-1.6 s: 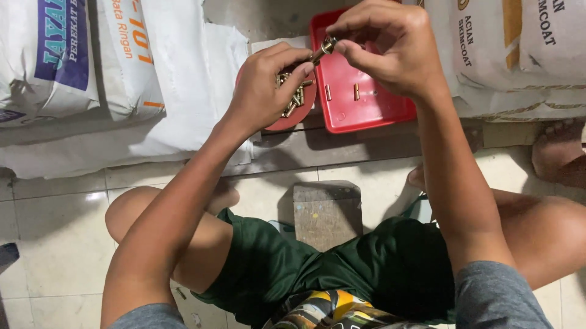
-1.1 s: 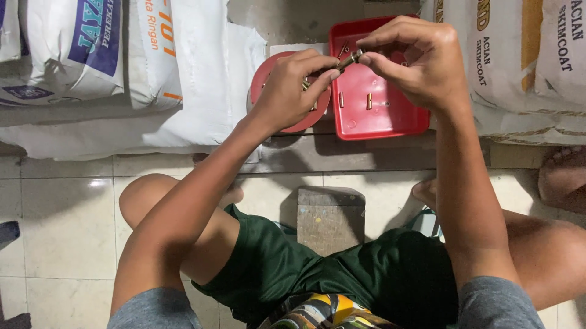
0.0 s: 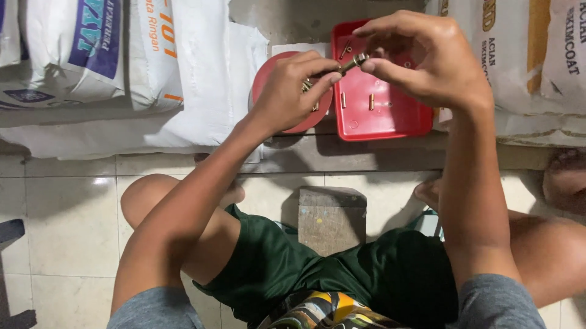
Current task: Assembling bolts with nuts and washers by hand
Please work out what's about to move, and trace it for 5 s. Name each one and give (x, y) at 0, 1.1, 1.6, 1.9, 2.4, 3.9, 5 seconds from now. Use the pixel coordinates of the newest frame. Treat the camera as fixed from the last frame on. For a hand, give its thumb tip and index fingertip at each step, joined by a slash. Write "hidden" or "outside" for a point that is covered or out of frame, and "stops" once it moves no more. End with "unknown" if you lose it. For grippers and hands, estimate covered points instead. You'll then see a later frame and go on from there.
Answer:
assembled brass anchor bolt: (352, 64) (337, 66) (339, 69) (333, 68) (298, 81) hidden hidden
brass anchor sleeve: (372, 101) (372, 101) (372, 101) (372, 101) hidden hidden (347, 81)
left hand: (335, 79)/(340, 69) (320, 78)/(324, 72) (323, 80)/(326, 76) (317, 79)/(319, 75) (289, 89)/(288, 88) (338, 97)/(340, 87) (334, 54)/(337, 42)
right hand: (367, 63)/(364, 39) (354, 72)/(351, 56) (353, 56)/(357, 59) (344, 74)/(347, 63) (306, 83)/(308, 81) (372, 92)/(375, 83) (363, 89)/(355, 73)

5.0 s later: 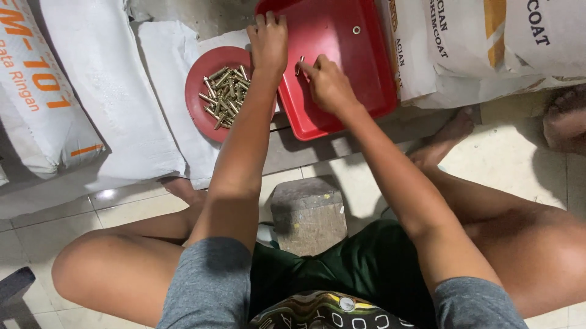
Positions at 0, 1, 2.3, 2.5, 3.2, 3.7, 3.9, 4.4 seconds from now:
brass threaded bolt: hidden (248, 32) (165, 128) (166, 134) (210, 135) (222, 128) (243, 140) (257, 116)
brass anchor sleeve: (299, 66) (315, 72) (272, 108) (265, 117) (278, 107) (272, 108) (270, 119) (275, 100)
left hand: (278, 34)/(278, 19) (254, 35)/(249, 26) (189, 114)/(184, 75) (193, 116)/(183, 78) (236, 123)/(237, 118) (233, 115)/(230, 93) (219, 116)/(233, 70) (259, 117)/(271, 107)
right hand: (314, 77)/(301, 61) (316, 74)/(320, 71) (273, 132)/(268, 129) (270, 136)/(262, 132) (291, 114)/(279, 102) (287, 117)/(275, 102) (275, 127)/(267, 114) (277, 106)/(272, 101)

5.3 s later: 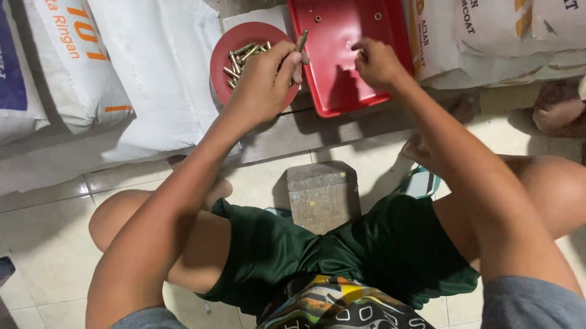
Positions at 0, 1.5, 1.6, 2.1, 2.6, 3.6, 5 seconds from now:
brass threaded bolt: (300, 44) (260, 25) (259, 25) (243, 21) (236, 12) (264, 14) (283, 32)
brass anchor sleeve: (300, 44) (256, 20) (254, 20) (238, 16) (230, 10) (264, 14) hidden
flat metal washer: (377, 16) (377, 16) (377, 16) (351, 9) hidden (253, 34) (265, 21)
left hand: (298, 56)/(306, 62) (265, 32)/(276, 26) (266, 35)/(273, 28) (252, 30)/(255, 14) (246, 21)/(249, 5) (277, 28)/(291, 21) (274, 55)/(285, 36)
right hand: (360, 56)/(354, 44) (362, 23)/(369, 19) (362, 24)/(370, 20) (361, 27)/(365, 22) (305, 11)/outside (288, 39)/(284, 25) (291, 17)/(284, 6)

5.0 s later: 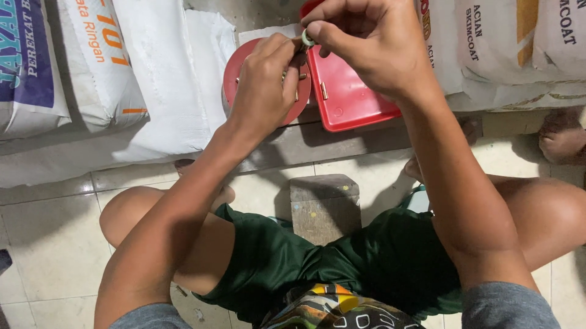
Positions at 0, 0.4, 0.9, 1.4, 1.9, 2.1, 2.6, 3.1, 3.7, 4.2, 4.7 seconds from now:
brass threaded bolt: (301, 48) (301, 44) (302, 39) (298, 27) (294, 27) (297, 32) (294, 42) (302, 53) (323, 73) stops
brass anchor sleeve: hidden hidden (301, 43) (298, 31) (293, 29) (297, 34) (294, 42) (302, 53) (323, 73) stops
flat metal washer: (308, 37) (301, 35) (301, 30) (297, 19) (296, 16) (304, 22) (305, 35) (313, 43) (334, 67) stops
small brass hex nut: (329, 30) (329, 30) (329, 30) (329, 30) (329, 30) (329, 30) (339, 24) (339, 36) (341, 71) (336, 67) (336, 72)
left hand: (291, 68)/(303, 51) (290, 68)/(301, 53) (290, 61)/(302, 43) (294, 48)/(298, 28) (291, 49)/(295, 27) (290, 51)/(296, 28) (287, 57)/(294, 38) (294, 69)/(300, 54) (313, 84)/(317, 74) stops
right hand: (312, 34)/(306, 24) (305, 36)/(302, 23) (310, 37)/(308, 20) (307, 27)/(310, 5) (345, 13)/(350, 6) (336, 47)/(339, 29) (343, 24)/(345, 18) (361, 6)/outside (350, 75)/(341, 57) (346, 67)/(343, 56) (340, 68)/(344, 59)

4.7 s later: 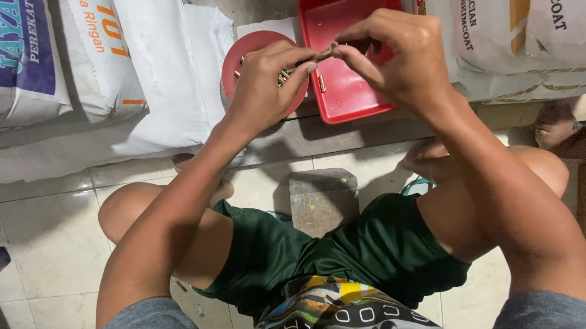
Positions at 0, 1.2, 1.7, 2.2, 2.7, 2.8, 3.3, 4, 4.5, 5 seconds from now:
brass threaded bolt: (322, 55) (324, 55) (326, 53) (324, 49) (325, 51) (325, 51) (325, 51) (326, 47) (336, 45) (342, 52)
brass anchor sleeve: (322, 55) (324, 55) (326, 53) (324, 49) (325, 51) (325, 51) (325, 51) (326, 47) (336, 45) (342, 52)
flat metal washer: (333, 49) (334, 49) (336, 48) (334, 44) (339, 44) (337, 43) (337, 46) (335, 38) (342, 37) (352, 41)
small brass hex nut: (337, 47) (340, 47) (342, 43) (338, 42) (341, 42) (339, 41) (343, 42) (339, 36) (347, 36) hidden
left hand: (311, 67)/(316, 54) (312, 68)/(316, 57) (313, 68)/(317, 58) (311, 64)/(316, 52) (313, 65)/(317, 55) (313, 64)/(318, 54) (313, 63)/(316, 54) (317, 60)/(323, 53) (325, 59)/(329, 56) (328, 65)/(333, 71)
right hand: (340, 49)/(344, 39) (352, 58)/(340, 40) (351, 54)/(347, 26) (343, 42)/(351, 36) (352, 51)/(344, 28) (349, 49)/(345, 30) (350, 48)/(345, 30) (338, 44)/(335, 30) (347, 48)/(343, 30) (358, 51)/(352, 33)

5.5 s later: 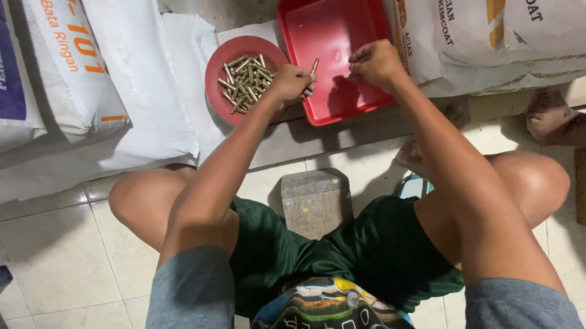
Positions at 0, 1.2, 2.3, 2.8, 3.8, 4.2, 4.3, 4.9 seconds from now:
brass threaded bolt: (313, 69) (328, 53) (328, 53) (328, 53) hidden hidden hidden hidden
brass anchor sleeve: (313, 69) (328, 53) (328, 53) (328, 53) hidden hidden hidden hidden
assembled brass anchor bolt: hidden hidden (287, 45) (317, 41) (310, 34) (318, 52) (308, 68) (308, 53)
left hand: (312, 78)/(316, 84) (249, 102)/(256, 90) (275, 37)/(289, 37) (300, 42)/(309, 35) (299, 41)/(311, 24) (315, 61)/(322, 51) (318, 69)/(324, 60) (315, 59)/(315, 52)
right hand: (353, 68)/(351, 64) (273, 93)/(276, 85) (297, 51)/(292, 48) (335, 42)/(331, 42) (323, 57)/(330, 53) (327, 47)/(332, 55) (325, 51)/(330, 56) (327, 54)/(326, 39)

